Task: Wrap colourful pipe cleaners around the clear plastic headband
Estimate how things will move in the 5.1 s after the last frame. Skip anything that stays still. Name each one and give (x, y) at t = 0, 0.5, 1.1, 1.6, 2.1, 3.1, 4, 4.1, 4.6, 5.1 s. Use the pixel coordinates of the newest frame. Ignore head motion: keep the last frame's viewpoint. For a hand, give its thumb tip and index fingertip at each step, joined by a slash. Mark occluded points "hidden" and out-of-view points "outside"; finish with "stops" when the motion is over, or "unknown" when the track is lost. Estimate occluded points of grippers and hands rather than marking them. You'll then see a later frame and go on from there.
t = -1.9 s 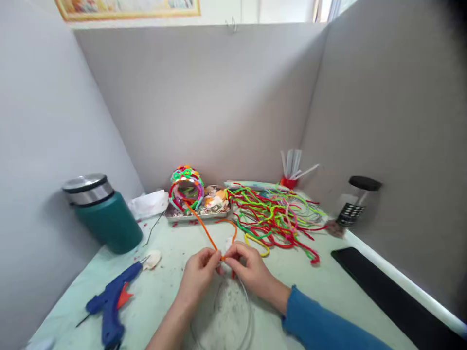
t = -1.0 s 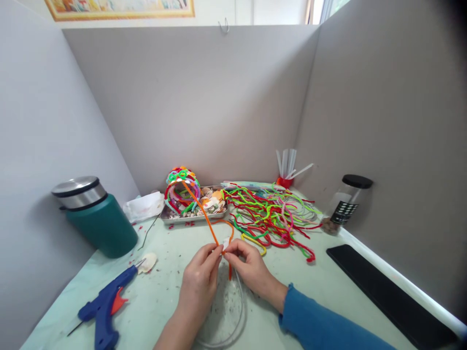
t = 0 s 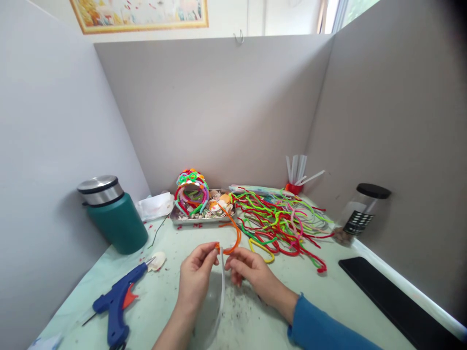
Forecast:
clear plastic headband: (223, 301) (224, 302) (252, 323) (253, 327) (256, 322) (245, 310) (254, 325) (254, 323) (262, 316) (247, 310)
orange pipe cleaner: (237, 234) (251, 235) (251, 223) (235, 230) (249, 231) (263, 239) (247, 221) (243, 230) (248, 234) (261, 244)
left hand: (217, 249)/(217, 244) (229, 256)/(229, 259) (225, 268)/(232, 274) (235, 278)/(241, 284) (235, 273)/(239, 262) (228, 259)/(230, 266) (239, 276)/(242, 289) (242, 276)/(245, 287) (233, 264)/(237, 262) (226, 255)/(228, 257)
right hand: (232, 260)/(226, 257) (237, 250)/(234, 262) (232, 267)/(234, 274) (231, 264)/(235, 266) (238, 255)/(237, 257) (233, 260)/(233, 262) (237, 255)/(239, 260) (239, 252)/(242, 259) (237, 253)/(239, 258) (235, 259)/(234, 262)

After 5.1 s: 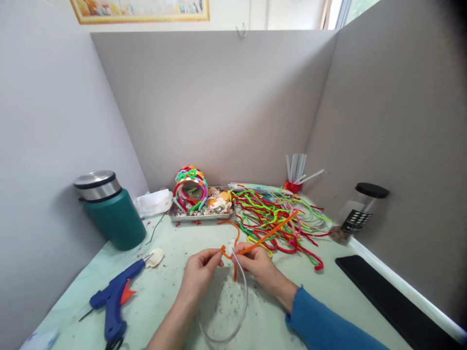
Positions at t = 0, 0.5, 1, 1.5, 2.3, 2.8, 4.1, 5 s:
clear plastic headband: (245, 306) (248, 314) (252, 324) (261, 320) (252, 313) (252, 322) (240, 304) (254, 304)
orange pipe cleaner: (260, 241) (250, 229) (244, 229) (256, 235) (260, 239) (246, 227) (258, 246) (263, 249)
left hand: (225, 252)/(227, 254) (230, 266)/(236, 274) (237, 274)/(239, 284) (234, 264)/(236, 259) (227, 262)/(231, 263) (232, 269)/(237, 277) (228, 254)/(229, 262) (225, 261)/(231, 255)

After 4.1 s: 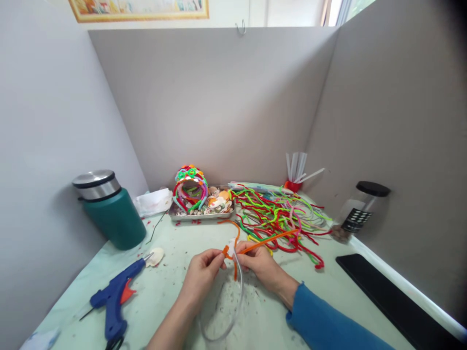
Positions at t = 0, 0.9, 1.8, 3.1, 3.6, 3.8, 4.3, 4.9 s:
clear plastic headband: (241, 303) (255, 303) (253, 313) (261, 317) (266, 311) (264, 308) (250, 303) (254, 308)
orange pipe cleaner: (258, 245) (263, 248) (258, 244) (245, 239) (260, 244) (263, 251) stops
left hand: (229, 253)/(229, 261) (226, 260)/(232, 254) (230, 261)/(226, 279) (237, 269)/(241, 274) (231, 256)/(232, 254) (229, 253)/(229, 254) (230, 257)/(231, 263) (228, 262)/(234, 257)
right hand: (235, 257)/(237, 260) (231, 260)/(230, 264) (244, 242)/(237, 244) (235, 255)/(236, 258) (236, 254)/(237, 256) (232, 258)/(234, 261) (230, 261)/(230, 266) (231, 260)/(229, 264)

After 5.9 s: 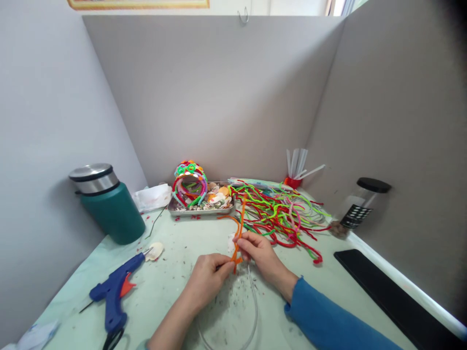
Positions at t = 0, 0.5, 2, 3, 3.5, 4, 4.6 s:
clear plastic headband: (256, 313) (259, 313) (255, 300) (261, 316) (260, 318) (269, 304) (251, 297)
orange pipe cleaner: (239, 236) (244, 231) (255, 250) (242, 241) (244, 236) (254, 242) (244, 240)
left hand: (232, 263)/(233, 279) (230, 260)/(233, 274) (226, 252)/(231, 249) (241, 266)/(240, 281) (237, 261)/(229, 279) (230, 249)/(228, 247) (230, 247)/(225, 259)
right hand: (238, 240)/(235, 245) (235, 243)/(237, 252) (231, 254)/(229, 257) (246, 231)/(239, 234) (233, 255)/(232, 258) (236, 250)/(238, 250) (232, 250)/(232, 254)

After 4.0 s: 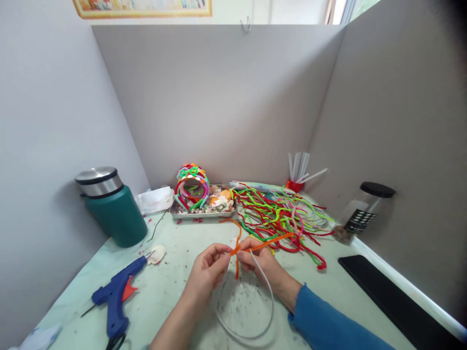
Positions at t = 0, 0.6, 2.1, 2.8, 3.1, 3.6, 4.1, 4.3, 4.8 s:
clear plastic headband: (272, 311) (254, 303) (259, 315) (263, 322) (259, 315) (247, 296) (256, 303) (255, 303) (251, 299)
orange pipe cleaner: (257, 247) (246, 244) (238, 241) (246, 245) (249, 244) (250, 256) (246, 259) (246, 259) (242, 251)
left hand: (232, 254)/(231, 252) (232, 252)/(227, 264) (241, 265)/(236, 281) (240, 272)/(244, 277) (237, 257)/(238, 265) (228, 250)/(230, 254) (225, 260)/(232, 251) (225, 259)/(233, 251) (224, 254)/(230, 254)
right hand: (239, 255)/(240, 255) (234, 254)/(235, 258) (234, 258)/(232, 257) (238, 251)/(240, 258) (240, 247)/(240, 253) (234, 257)/(230, 257) (232, 262)/(227, 259) (232, 263)/(226, 255) (242, 252)/(238, 245)

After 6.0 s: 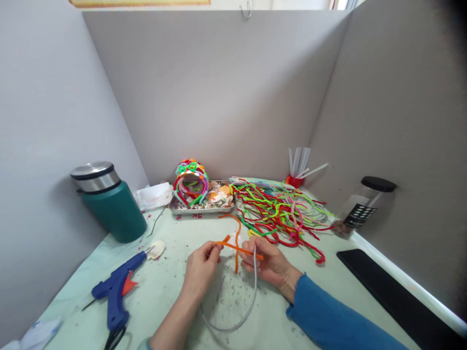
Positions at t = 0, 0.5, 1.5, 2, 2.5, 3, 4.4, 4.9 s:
clear plastic headband: (255, 296) (239, 293) (258, 316) (269, 311) (263, 296) (261, 298) (262, 292) (261, 294)
orange pipe cleaner: (233, 247) (224, 238) (235, 245) (247, 243) (242, 246) (243, 246) (241, 251) (225, 252)
left hand: (220, 246)/(224, 254) (221, 239)/(225, 255) (241, 258)/(231, 282) (238, 254)/(234, 251) (226, 244)/(229, 244) (229, 247)/(232, 245) (228, 251)/(229, 262) (228, 245)/(226, 264)
right hand: (256, 240)/(252, 253) (253, 242)/(238, 236) (237, 251)/(228, 252) (237, 246)/(239, 253) (234, 249)/(232, 253) (233, 251)/(230, 255) (234, 249)/(236, 250) (233, 251)/(234, 252)

